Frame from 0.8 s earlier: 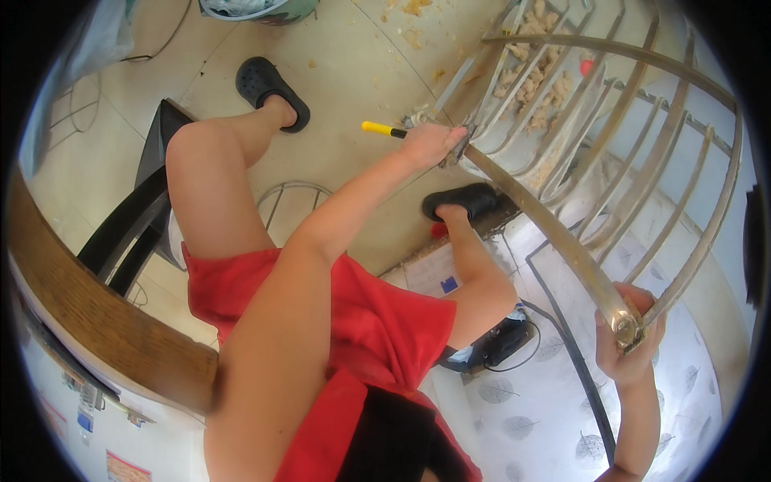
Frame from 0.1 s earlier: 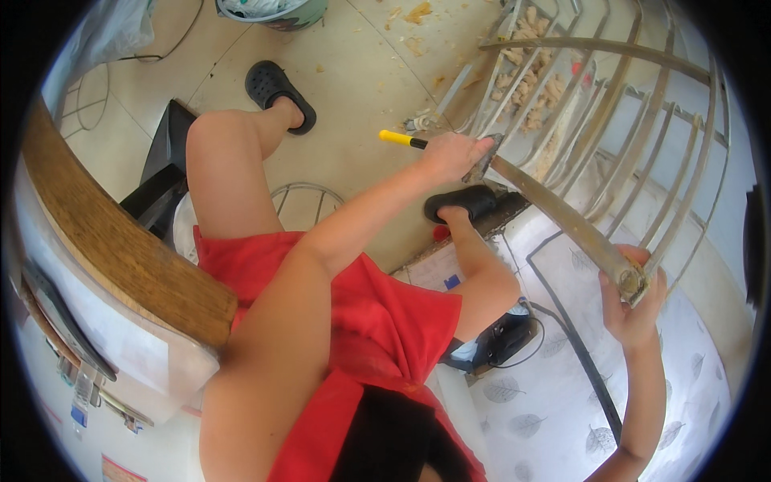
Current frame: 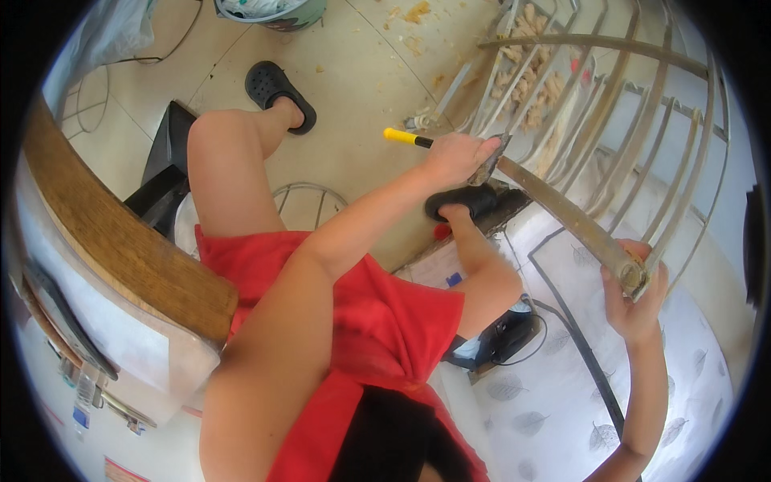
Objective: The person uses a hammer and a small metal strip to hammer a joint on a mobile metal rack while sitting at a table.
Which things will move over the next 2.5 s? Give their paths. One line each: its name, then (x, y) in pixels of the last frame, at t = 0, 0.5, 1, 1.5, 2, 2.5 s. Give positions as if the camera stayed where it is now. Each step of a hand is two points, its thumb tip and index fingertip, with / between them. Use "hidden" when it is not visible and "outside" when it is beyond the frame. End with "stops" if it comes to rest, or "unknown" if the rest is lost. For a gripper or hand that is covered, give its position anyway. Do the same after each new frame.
yellow and black handled hand tool: (443, 147) (464, 157) (501, 184) (525, 202) (519, 184) (525, 200)
metal wire rack: (600, 128) (602, 130) (612, 136) (630, 156) (642, 162) (650, 170)
left hand: (496, 145)/(473, 160) (527, 159)/(500, 172) (592, 206)/(547, 214) (622, 223)/(569, 226) (629, 208)/(576, 201) (625, 199)/(572, 203)
right hand: (609, 266)/(618, 247) (610, 265)/(620, 247) (607, 261)/(621, 243) (609, 257)/(624, 236) (605, 241)/(627, 227) (596, 234)/(629, 225)

